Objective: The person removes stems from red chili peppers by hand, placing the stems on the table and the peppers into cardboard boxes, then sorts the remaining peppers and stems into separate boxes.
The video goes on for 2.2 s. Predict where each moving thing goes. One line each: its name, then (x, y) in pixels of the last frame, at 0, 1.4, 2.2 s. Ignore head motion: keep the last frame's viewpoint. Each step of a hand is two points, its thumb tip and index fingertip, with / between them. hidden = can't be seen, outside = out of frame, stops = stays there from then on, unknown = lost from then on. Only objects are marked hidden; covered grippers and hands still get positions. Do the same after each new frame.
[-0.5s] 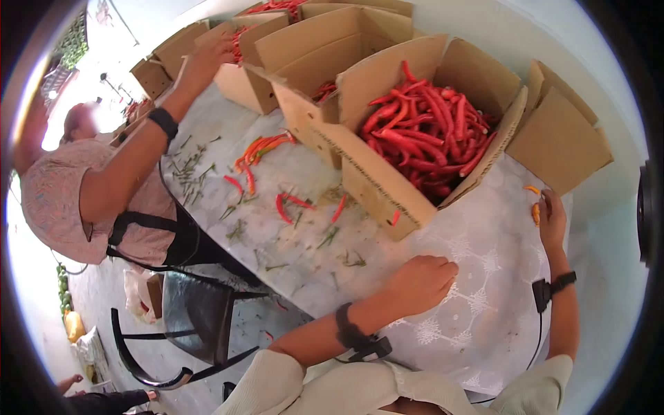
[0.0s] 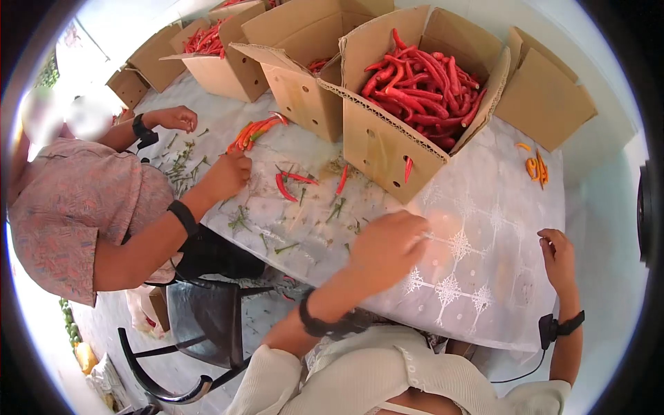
left hand: (423, 239)/(423, 230) (314, 214)/(312, 197) (277, 185)/(279, 179)
right hand: (546, 241)/(543, 234) (380, 243)/(374, 228) (346, 221)/(342, 208)

